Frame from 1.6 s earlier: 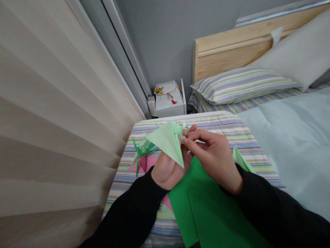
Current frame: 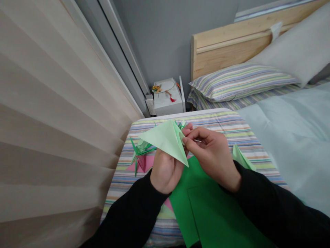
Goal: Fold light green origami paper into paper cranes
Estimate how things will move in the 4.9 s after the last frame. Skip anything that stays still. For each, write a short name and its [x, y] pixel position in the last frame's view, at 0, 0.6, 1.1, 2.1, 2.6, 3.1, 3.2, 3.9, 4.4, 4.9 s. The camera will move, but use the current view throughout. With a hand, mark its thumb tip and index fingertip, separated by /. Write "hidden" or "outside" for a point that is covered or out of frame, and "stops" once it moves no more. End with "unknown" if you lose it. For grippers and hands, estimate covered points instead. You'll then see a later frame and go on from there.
light green folded origami paper: [168, 139] [165, 141] [173, 137] [177, 186] [183, 181] [186, 183] [186, 183] [189, 176] [192, 168] [189, 170]
left hand: [182, 134]/[187, 132] [182, 132]/[185, 132] [140, 125]/[138, 119] [190, 165]/[185, 163] [185, 163]/[182, 166] [185, 167]/[181, 170] [184, 167]/[181, 170] [185, 165]/[179, 165] [186, 159]/[181, 161] [193, 158]/[183, 152]
right hand: [181, 141]/[187, 146] [178, 141]/[190, 137] [197, 135]/[207, 127] [184, 167]/[189, 158] [187, 157]/[193, 159] [187, 163]/[194, 163] [187, 163]/[194, 163] [181, 156]/[186, 141] [181, 159]/[190, 158] [178, 161]/[193, 160]

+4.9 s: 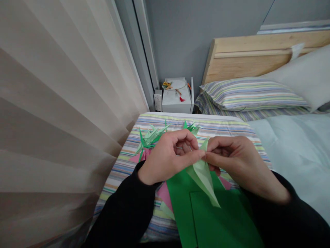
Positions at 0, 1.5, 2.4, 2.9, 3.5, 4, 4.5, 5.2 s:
light green folded origami paper: [203, 172] [206, 173] [203, 173] [202, 172] [202, 172] [213, 177] [214, 176] [216, 172]
left hand: [208, 160]/[198, 153] [198, 134]/[195, 140] [206, 144]/[197, 149] [193, 129]/[191, 135] [209, 143]/[202, 146] [204, 142]/[201, 146] [209, 145]/[203, 146] [205, 142]/[203, 146]
right hand: [194, 160]/[207, 162] [196, 154]/[200, 161] [193, 153]/[198, 161] [195, 154]/[199, 163] [202, 149]/[203, 154] [206, 148]/[203, 155] [207, 146]/[206, 157] [200, 147]/[203, 154]

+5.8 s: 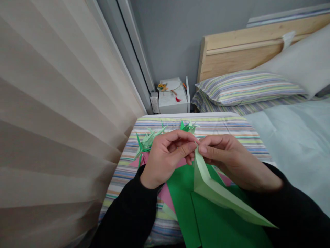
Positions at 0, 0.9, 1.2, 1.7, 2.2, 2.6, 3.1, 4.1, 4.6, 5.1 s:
light green folded origami paper: [211, 186] [199, 163] [200, 157] [199, 159] [197, 161] [201, 158] [194, 167] [193, 166] [196, 165] [195, 170]
left hand: [203, 147]/[200, 144] [187, 135]/[187, 139] [199, 142]/[196, 145] [199, 142]/[197, 148] [189, 133]/[197, 146] [190, 133]/[186, 138] [195, 140]/[193, 144] [192, 140]/[188, 141] [193, 138]/[190, 139] [196, 142]/[190, 143]
right hand: [196, 149]/[202, 159] [196, 146]/[196, 150] [198, 142]/[199, 149] [197, 144]/[200, 153] [194, 147]/[198, 155] [194, 146]/[198, 152] [192, 150]/[194, 157] [190, 153]/[193, 159] [194, 152]/[197, 158] [191, 151]/[193, 156]

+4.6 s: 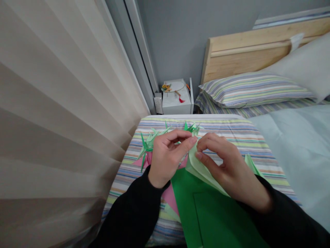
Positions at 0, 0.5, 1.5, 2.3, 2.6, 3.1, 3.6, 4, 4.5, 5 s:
light green folded origami paper: [200, 166] [199, 170] [210, 160] [208, 150] [206, 148] [205, 142] [207, 142] [202, 145] [200, 146] [208, 150]
left hand: [197, 139]/[194, 140] [200, 143]/[194, 144] [211, 152]/[205, 147] [204, 146]/[203, 145] [206, 147]/[202, 146] [198, 141]/[199, 139] [195, 148]/[203, 138] [193, 141]/[200, 145] [190, 143]/[198, 144] [199, 144]/[197, 137]
right hand: [198, 153]/[201, 159] [195, 152]/[197, 157] [209, 138]/[211, 143] [205, 139]/[210, 147] [206, 140]/[209, 149] [206, 142]/[207, 151] [208, 140]/[208, 149] [210, 142]/[202, 145] [202, 147]/[199, 145] [207, 144]/[208, 153]

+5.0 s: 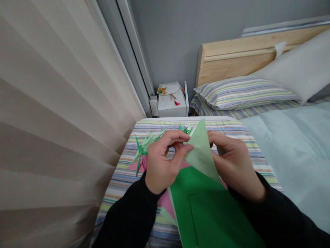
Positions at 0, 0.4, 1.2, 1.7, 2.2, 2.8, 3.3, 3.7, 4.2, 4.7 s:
light green folded origami paper: [201, 152] [198, 158] [197, 161] [201, 166] [200, 165] [200, 166] [201, 169] [201, 169] [196, 168] [195, 168]
left hand: [192, 146]/[190, 139] [193, 144]/[193, 144] [188, 140]/[186, 146] [198, 149]/[196, 150] [195, 146]/[192, 151] [194, 144]/[187, 147] [193, 145]/[187, 148] [199, 148]/[191, 150] [192, 142]/[187, 147] [198, 147]/[193, 151]
right hand: [200, 146]/[201, 155] [199, 150]/[201, 157] [191, 149]/[193, 153] [193, 149]/[193, 154] [195, 148]/[195, 154] [192, 153]/[192, 157] [190, 154]/[192, 160] [193, 151]/[193, 155] [191, 154]/[192, 161] [193, 153]/[194, 159]

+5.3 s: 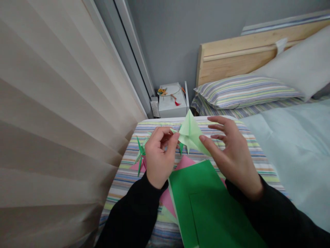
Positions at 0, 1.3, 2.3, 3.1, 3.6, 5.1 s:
light green folded origami paper: [191, 135] [190, 137] [179, 132] [180, 132] [181, 134] [191, 178]
left hand: [178, 134]/[177, 136] [196, 150]/[189, 133] [176, 138]/[173, 120] [178, 133]/[176, 120] [175, 129]/[177, 123] [203, 161]/[195, 159]
right hand: [199, 138]/[205, 123] [200, 134]/[206, 128] [207, 129]/[207, 129] [197, 139]/[200, 119] [207, 126]/[203, 131] [203, 154]/[198, 157]

